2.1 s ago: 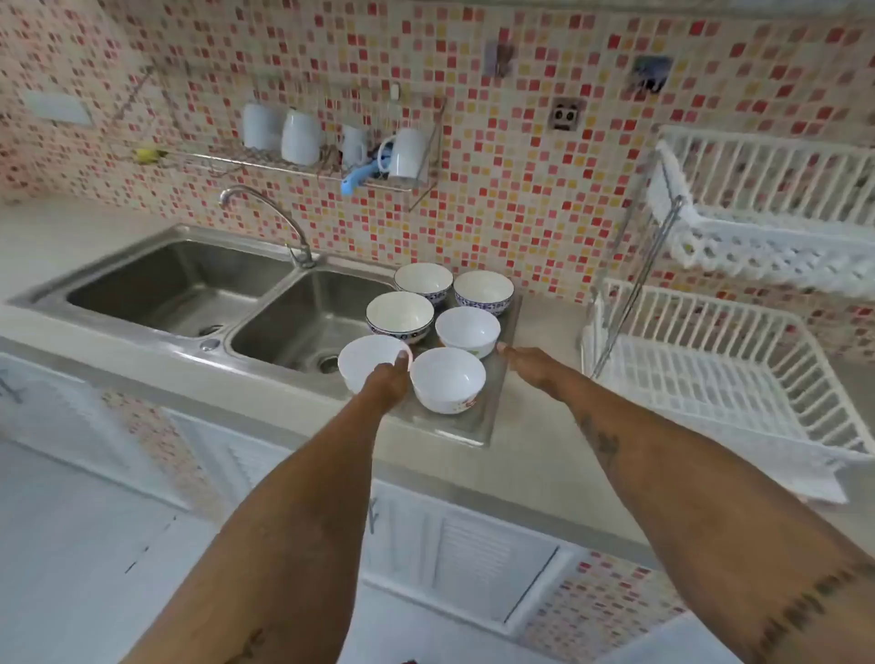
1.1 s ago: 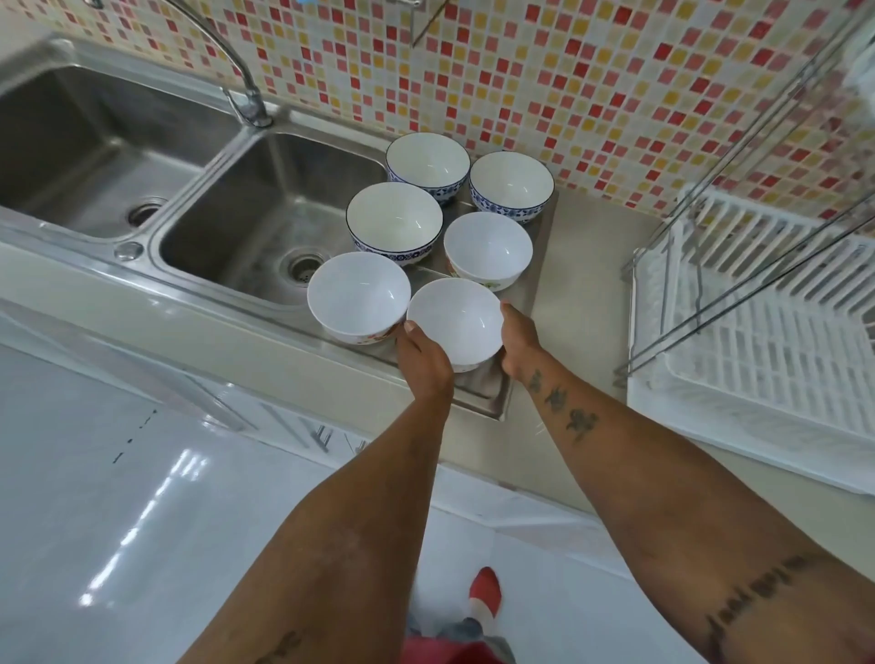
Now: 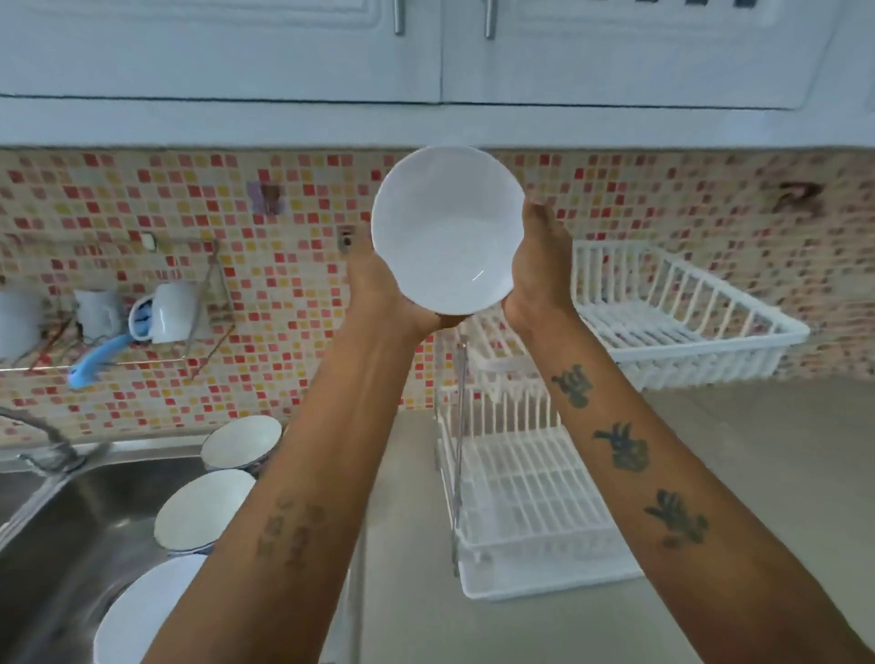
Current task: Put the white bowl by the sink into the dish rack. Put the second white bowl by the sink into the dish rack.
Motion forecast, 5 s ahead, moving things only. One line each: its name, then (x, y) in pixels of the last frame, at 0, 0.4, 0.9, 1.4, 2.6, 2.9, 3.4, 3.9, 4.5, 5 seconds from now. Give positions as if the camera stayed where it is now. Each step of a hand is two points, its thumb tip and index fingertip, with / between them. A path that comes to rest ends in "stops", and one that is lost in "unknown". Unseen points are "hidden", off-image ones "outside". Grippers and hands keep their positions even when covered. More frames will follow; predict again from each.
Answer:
white bowl: (448, 230) (620, 222) (681, 297) (669, 317) hidden hidden hidden hidden (576, 331) hidden
white bowl: (144, 613) (144, 613) (144, 613) (144, 613) (144, 613) (144, 613) (171, 609) (183, 611) (247, 400) (558, 227)
left hand: (403, 211)/(444, 207) (593, 188)/(622, 214) (710, 294)/(655, 273) (676, 347)/(647, 302) (195, 356)/(184, 374) (76, 551)/(75, 563) (109, 623)/(129, 623) (113, 632)/(125, 626) (142, 387)/(187, 376) (520, 201)/(552, 233)
right hand: (524, 207)/(502, 206) (688, 205)/(665, 194) (694, 250)/(679, 294) (687, 304)/(685, 306) (255, 332)/(258, 327) (188, 505)/(195, 511) (207, 577)/(199, 568) (217, 592)/(214, 573) (289, 393)/(277, 356) (611, 225)/(616, 182)

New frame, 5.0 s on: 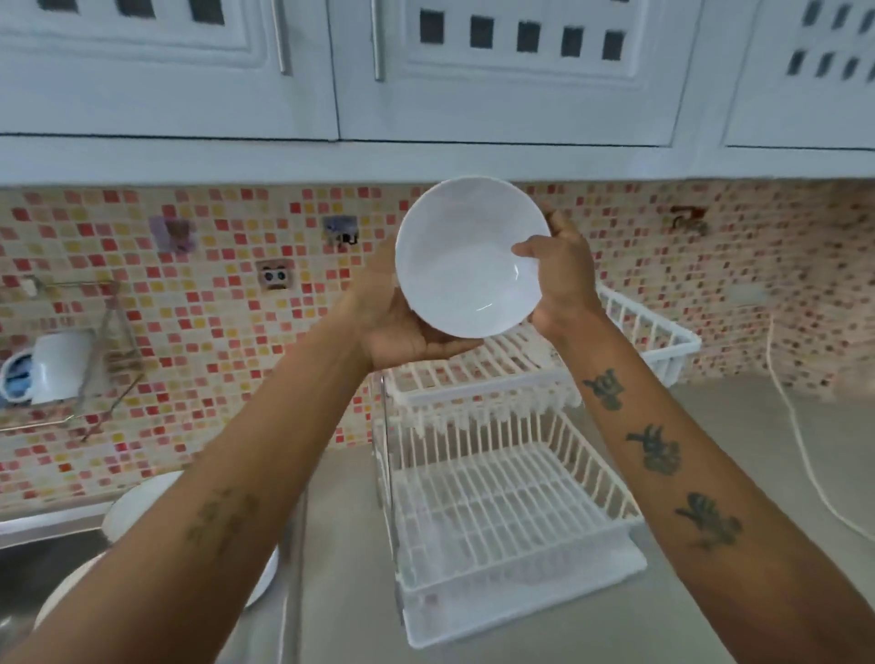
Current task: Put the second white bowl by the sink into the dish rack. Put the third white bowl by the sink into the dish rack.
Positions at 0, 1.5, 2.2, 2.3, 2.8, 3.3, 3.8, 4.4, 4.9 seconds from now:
white bowl: (472, 256) (592, 326) (578, 330) (572, 337) stops
white bowl: (264, 575) (264, 575) (264, 575) (264, 575) (264, 575) (264, 575) (231, 558) (236, 557) (180, 410)
left hand: (424, 234)/(462, 263) (605, 358)/(575, 307) (592, 329)/(556, 296) (572, 299)/(540, 286) (204, 270)/(215, 301) (33, 534)/(70, 554) (187, 578)/(209, 586) (203, 590)/(196, 586) (125, 431)/(175, 429)
right hand: (515, 254)/(513, 214) (602, 307)/(598, 308) (617, 280)/(618, 294) (618, 269)/(620, 273) (280, 249)/(271, 262) (170, 469)/(196, 470) (256, 522)/(260, 526) (275, 547)/(262, 529) (247, 400)/(232, 361)

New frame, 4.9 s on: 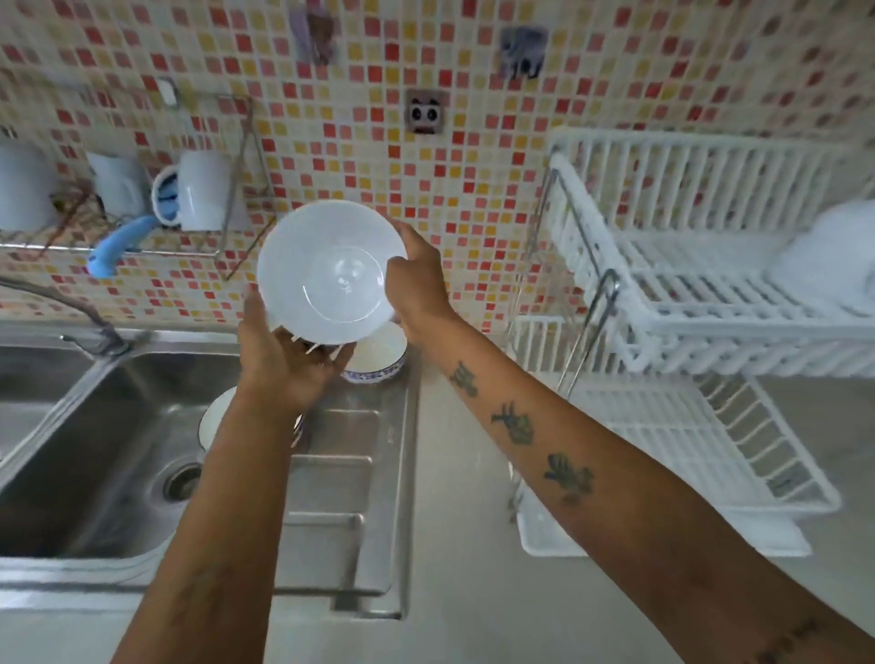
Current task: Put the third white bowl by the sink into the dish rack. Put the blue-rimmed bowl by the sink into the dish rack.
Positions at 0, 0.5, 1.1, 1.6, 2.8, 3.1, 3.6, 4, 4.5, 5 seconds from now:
white bowl: (332, 271) (822, 48) outside outside outside stops
blue-rimmed bowl: (219, 418) (219, 418) (219, 418) (219, 418) (219, 418) (219, 418) (219, 418) (253, 419) (261, 420) (277, 400)
left hand: (275, 283)/(319, 289) (741, 35)/(787, 93) outside outside (577, 121)/(507, 91) (167, 250)/(157, 271) (144, 393)/(158, 416) (206, 419)/(212, 423) (212, 441)/(217, 422) (234, 427)/(235, 403)
right hand: (400, 272)/(383, 220) outside outside outside (657, 51)/(625, 47) (280, 200)/(267, 197) (274, 367)/(282, 366) (287, 402)/(286, 397) (299, 416)/(287, 397) (316, 387)/(307, 365)

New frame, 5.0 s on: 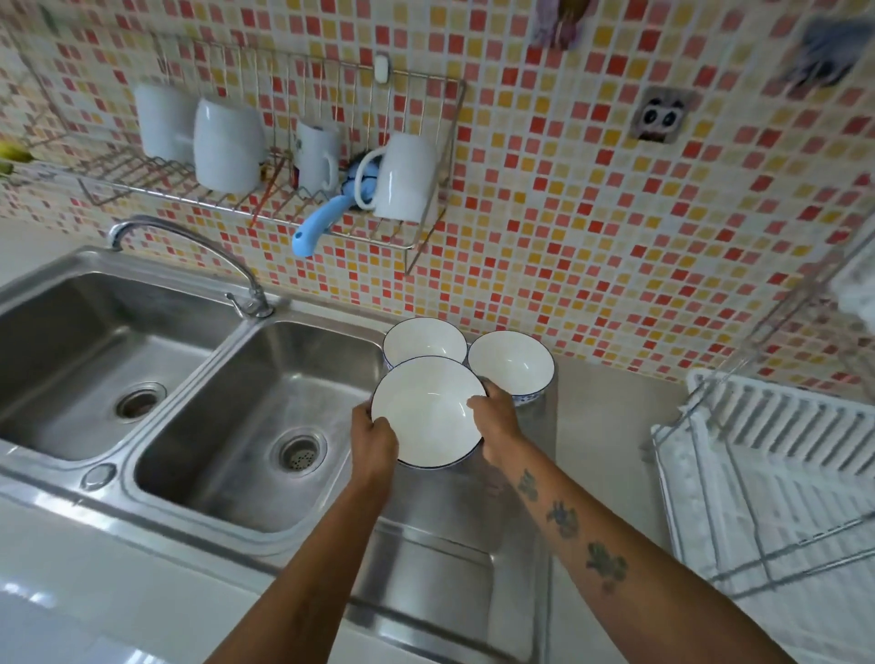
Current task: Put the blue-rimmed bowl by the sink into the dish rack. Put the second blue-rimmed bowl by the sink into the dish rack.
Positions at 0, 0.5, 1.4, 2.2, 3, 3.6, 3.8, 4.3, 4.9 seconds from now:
blue-rimmed bowl: (428, 411) outside outside outside outside stops
left hand: (383, 430)/(382, 402) (781, 125)/outside outside outside (748, 274)/(645, 242) (446, 359)/(434, 390) (474, 366)/(474, 397) (497, 377)/(483, 377) (498, 401)/(484, 367)
right hand: (470, 406)/(459, 378) outside outside outside outside (562, 341)/(559, 346) (553, 354)/(549, 359) (531, 381)/(538, 369) (545, 397)/(545, 378)

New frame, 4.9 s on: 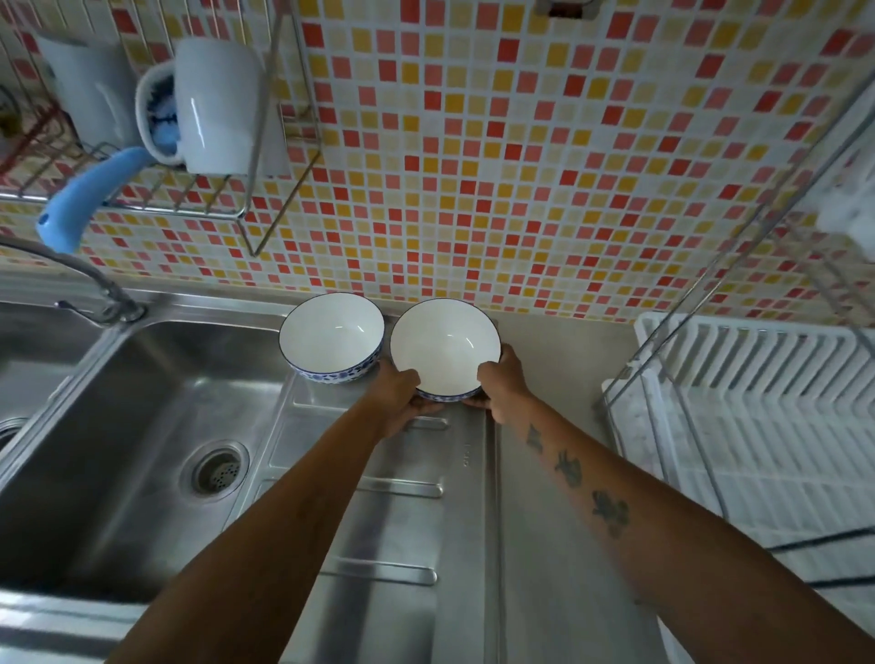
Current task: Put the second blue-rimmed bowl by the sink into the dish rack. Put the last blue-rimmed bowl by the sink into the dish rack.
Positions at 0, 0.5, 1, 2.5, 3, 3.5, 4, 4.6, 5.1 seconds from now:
blue-rimmed bowl: (444, 350) (404, 332) hidden outside outside outside stops
left hand: (424, 385)/(407, 344) (349, 304)/(415, 305) unknown
right hand: (480, 371)/(480, 346) (514, 338)/(506, 262) unknown

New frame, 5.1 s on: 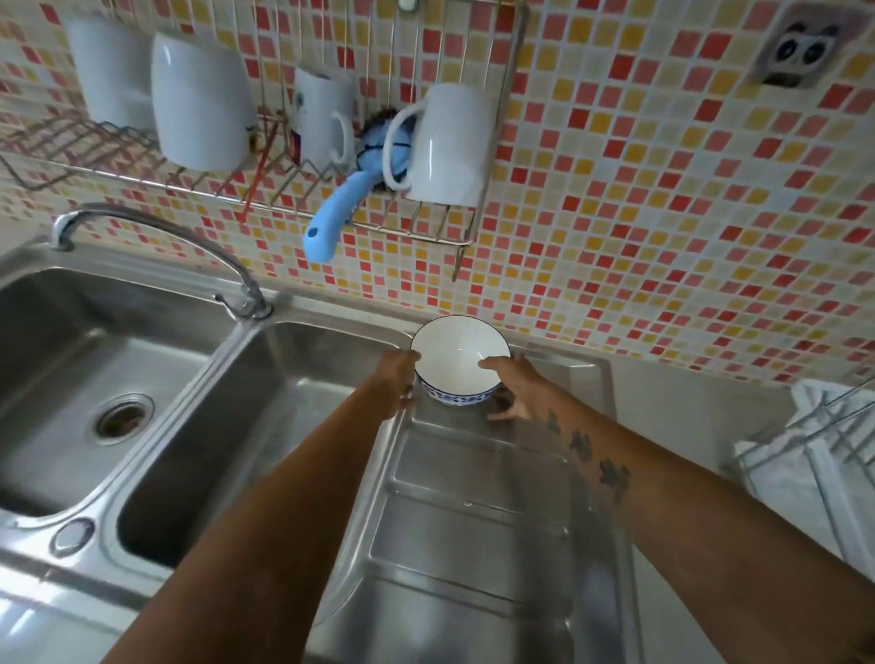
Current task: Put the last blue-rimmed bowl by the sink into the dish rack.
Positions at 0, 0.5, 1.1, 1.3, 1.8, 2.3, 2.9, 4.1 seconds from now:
blue-rimmed bowl: (459, 359) (459, 359) (592, 330) (802, 334) hidden hidden outside hidden
left hand: (422, 357)/(416, 360) (437, 372)/(422, 351) (521, 292)/(579, 322) (751, 288)/(805, 302) unknown
right hand: (476, 365)/(493, 356) (488, 377)/(490, 348) (665, 355)/(671, 281) outside unknown

